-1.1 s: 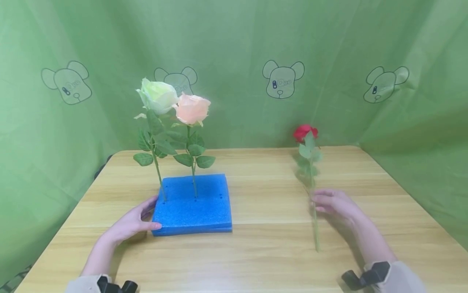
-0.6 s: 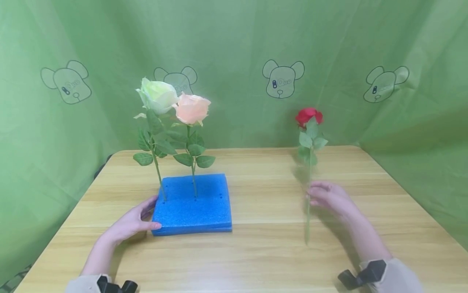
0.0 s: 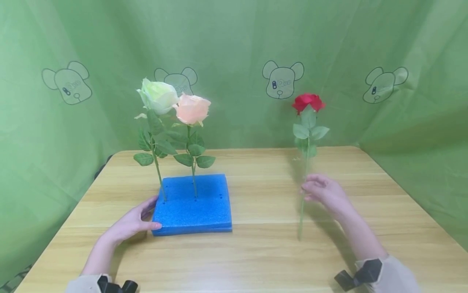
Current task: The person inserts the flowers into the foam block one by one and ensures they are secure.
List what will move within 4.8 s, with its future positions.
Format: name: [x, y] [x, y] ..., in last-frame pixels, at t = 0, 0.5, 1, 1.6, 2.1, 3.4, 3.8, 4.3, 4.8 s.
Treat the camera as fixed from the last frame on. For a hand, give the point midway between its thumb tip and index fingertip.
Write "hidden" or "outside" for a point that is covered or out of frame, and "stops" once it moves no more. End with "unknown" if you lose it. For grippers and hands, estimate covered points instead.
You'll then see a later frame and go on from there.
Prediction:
red artificial rose: [307, 145] [305, 135] [293, 125] [263, 121] [252, 113] [227, 117] [223, 121] [219, 126] [220, 129]
right hand: [314, 181] [308, 174] [295, 168] [270, 168] [257, 160] [234, 160] [232, 162] [231, 166] [231, 168]

